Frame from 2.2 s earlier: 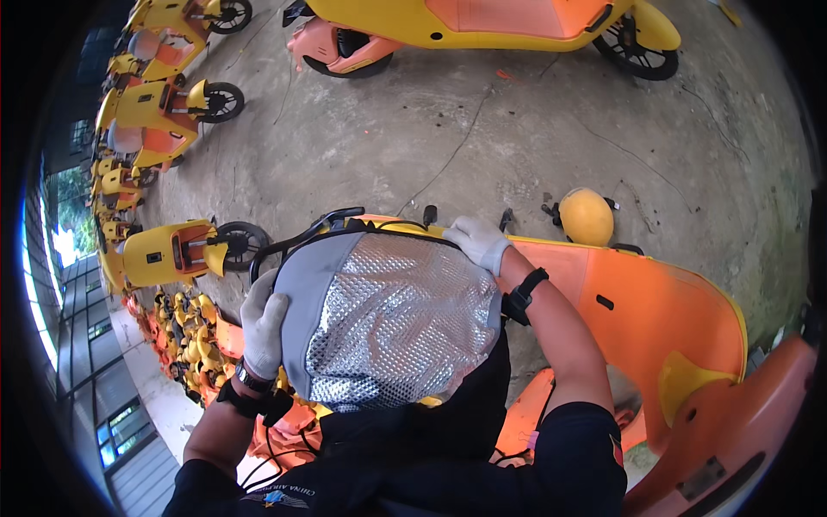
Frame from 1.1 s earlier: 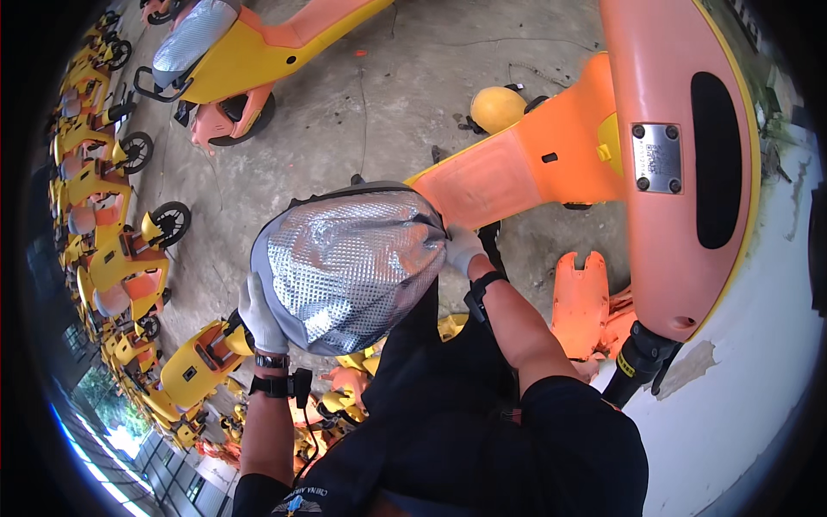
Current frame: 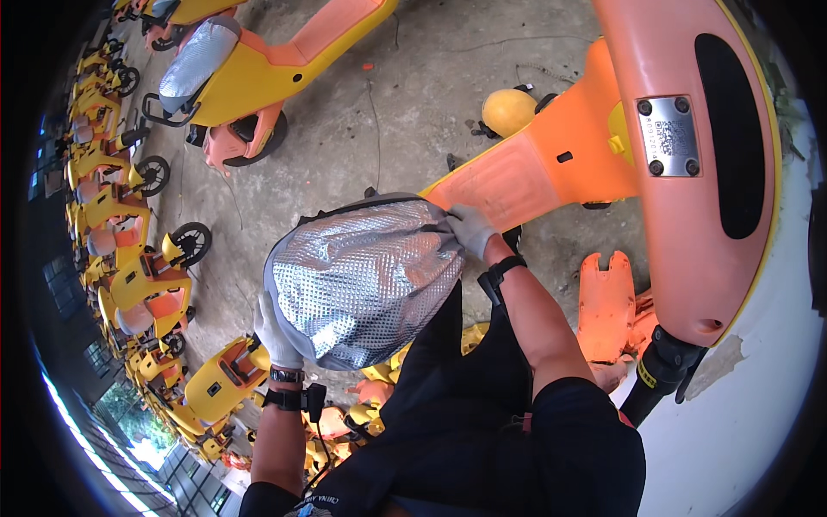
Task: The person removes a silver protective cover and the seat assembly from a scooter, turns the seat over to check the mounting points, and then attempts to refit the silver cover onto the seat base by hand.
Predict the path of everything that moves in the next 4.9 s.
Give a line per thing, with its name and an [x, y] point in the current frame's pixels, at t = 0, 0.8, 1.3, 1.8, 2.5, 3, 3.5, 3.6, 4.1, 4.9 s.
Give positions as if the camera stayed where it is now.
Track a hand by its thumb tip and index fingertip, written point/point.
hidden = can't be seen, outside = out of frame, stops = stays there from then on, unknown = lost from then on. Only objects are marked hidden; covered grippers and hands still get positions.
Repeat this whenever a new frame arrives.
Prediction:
silver quilted seat cover: [363, 280] [360, 266] [362, 246] [368, 228] [385, 212] [327, 242] [330, 264] [339, 270] [361, 261] [364, 289]
grey scooter seat: hidden hidden hidden hidden hidden [419, 224] [406, 235] [408, 241] [405, 235] [405, 235]
left hand: [264, 297]/[278, 288] [262, 269]/[278, 260] [263, 235]/[277, 228] [259, 199]/[271, 197] [278, 185]/[292, 174] [255, 271]/[257, 251] [261, 276]/[266, 272] [258, 274]/[266, 275] [268, 259]/[268, 247] [355, 270]/[355, 228]
right hand: [449, 219]/[448, 217] [461, 248]/[450, 249] [444, 270]/[441, 266] [436, 276]/[438, 267] [451, 259]/[449, 244] [421, 255]/[430, 247] [422, 261]/[423, 255] [426, 264]/[427, 257] [447, 267]/[449, 260] [441, 277]/[436, 265]

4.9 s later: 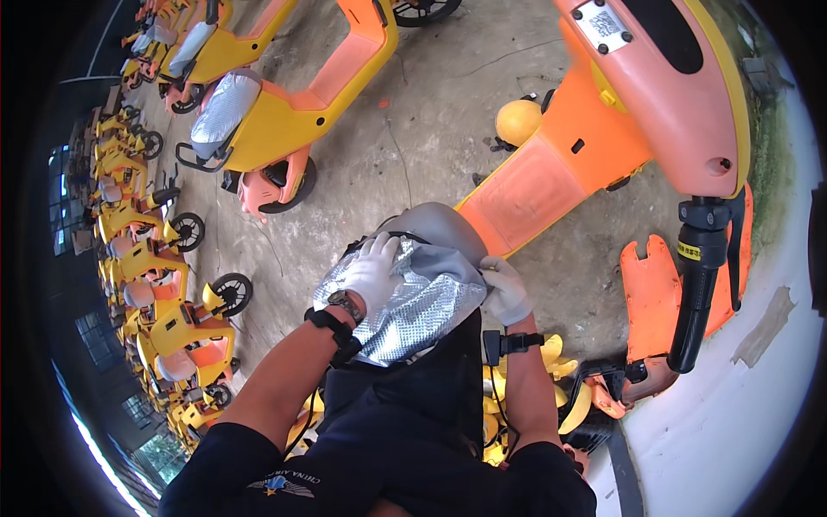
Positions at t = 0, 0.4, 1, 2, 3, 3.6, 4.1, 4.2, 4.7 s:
silver quilted seat cover: [411, 297] [392, 293] [408, 288] [409, 286] [411, 279] stops
left hand: [400, 280]/[396, 239] [395, 243]/[393, 226] [424, 219]/[427, 217] [449, 208]/[436, 205] [447, 200]/[435, 201] [434, 203]/[434, 200] [416, 205]/[422, 201] [417, 204]/[422, 200] [411, 205]/[416, 201]
right hand: [485, 275]/[478, 265] [471, 256]/[473, 239] [497, 252]/[499, 246] [500, 255]/[497, 269] [497, 247]/[492, 262] [488, 274]/[490, 268] [494, 274]/[500, 270] [495, 273]/[500, 271] [486, 294]/[488, 289]

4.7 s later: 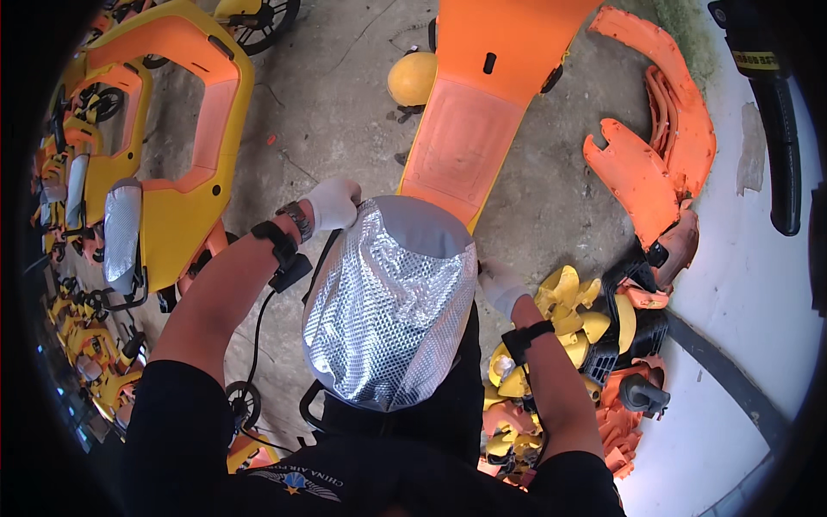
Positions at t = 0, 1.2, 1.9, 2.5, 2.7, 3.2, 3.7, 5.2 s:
silver quilted seat cover: [390, 302] [385, 306] [364, 315] [359, 318] [361, 317] [363, 322] [370, 311] [413, 291]
left hand: [354, 218]/[358, 212] [372, 211]/[374, 203] [361, 250]/[363, 244] [369, 243]/[366, 235] [373, 245]/[367, 240] [376, 241]/[370, 239] [379, 235]/[376, 235] [400, 199]/[399, 196]
right hand: [486, 272]/[484, 266] [409, 193]/[401, 196] [389, 213]/[392, 204] [384, 215]/[389, 208] [384, 213]/[387, 209] [387, 209]/[392, 205] [388, 197]/[400, 189] [473, 200]/[472, 203]

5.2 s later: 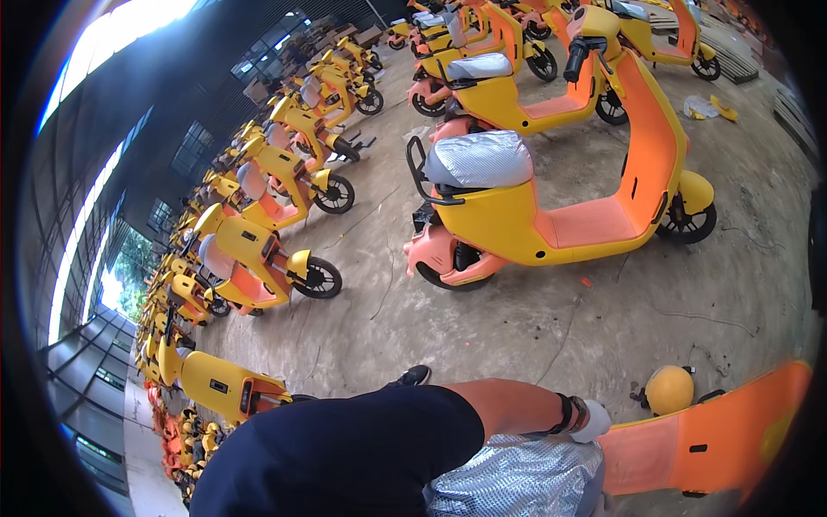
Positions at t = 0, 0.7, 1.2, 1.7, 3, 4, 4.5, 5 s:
left hand: [588, 438]/[588, 433] [499, 442]/[515, 438] [405, 478]/[432, 469] [406, 421]/[422, 418] [417, 429]/[434, 417] outside/[519, 482] outside/[540, 484] outside/[562, 497]
right hand: [597, 487]/[592, 485] outside outside outside outside unknown

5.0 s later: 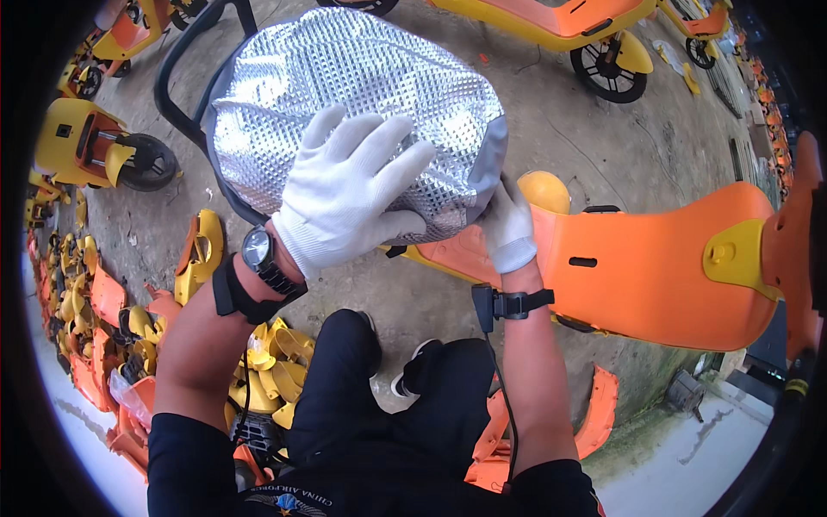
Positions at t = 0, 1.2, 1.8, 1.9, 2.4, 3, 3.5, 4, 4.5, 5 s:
silver quilted seat cover: [354, 123] [350, 112] [343, 112] [342, 108] [352, 119] [358, 127] [352, 127] [350, 134] [356, 140] [347, 126]
left hand: [406, 224]/[432, 147] [354, 178]/[372, 116] [351, 182]/[375, 129] [356, 182]/[378, 131] [369, 188]/[386, 134] [430, 212]/[460, 151] [431, 207]/[457, 149] [422, 209]/[443, 148] [427, 208]/[446, 151] [433, 222]/[438, 164]
right hand: [497, 177]/[482, 163] [472, 152]/[465, 152] [469, 133]/[454, 134] [467, 126]/[453, 133] [470, 127]/[466, 135] [471, 133]/[465, 140] [466, 156]/[468, 158] [486, 172]/[471, 174] [479, 179]/[462, 183] [459, 182]/[447, 190]

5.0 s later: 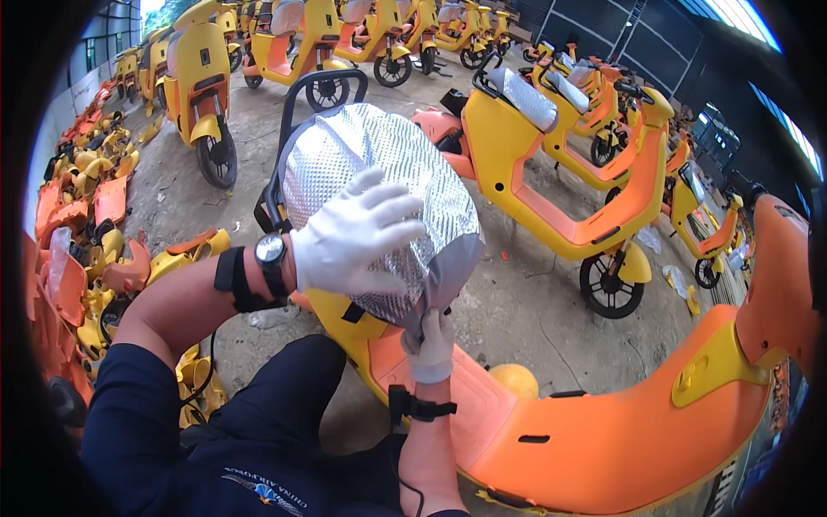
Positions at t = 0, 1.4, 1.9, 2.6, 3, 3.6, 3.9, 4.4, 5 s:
silver quilted seat cover: [380, 211] [388, 201] [384, 198] [389, 196] [372, 195] [393, 216] [396, 221] [387, 233] [403, 246]
left hand: [401, 286]/[426, 229] [453, 306]/[455, 297] [435, 291]/[441, 282] [448, 297]/[449, 285] [426, 296]/[432, 286] [477, 307]/[481, 300] [490, 305]/[490, 306] [490, 324]/[491, 337] [483, 331]/[481, 323]
right hand: [439, 306]/[426, 309] [477, 286]/[483, 288] [479, 272]/[474, 273] [507, 268]/[486, 262] [493, 262]/[474, 259] [487, 273]/[492, 269] [488, 286]/[500, 271] [486, 304]/[493, 292] [478, 308]/[478, 303]

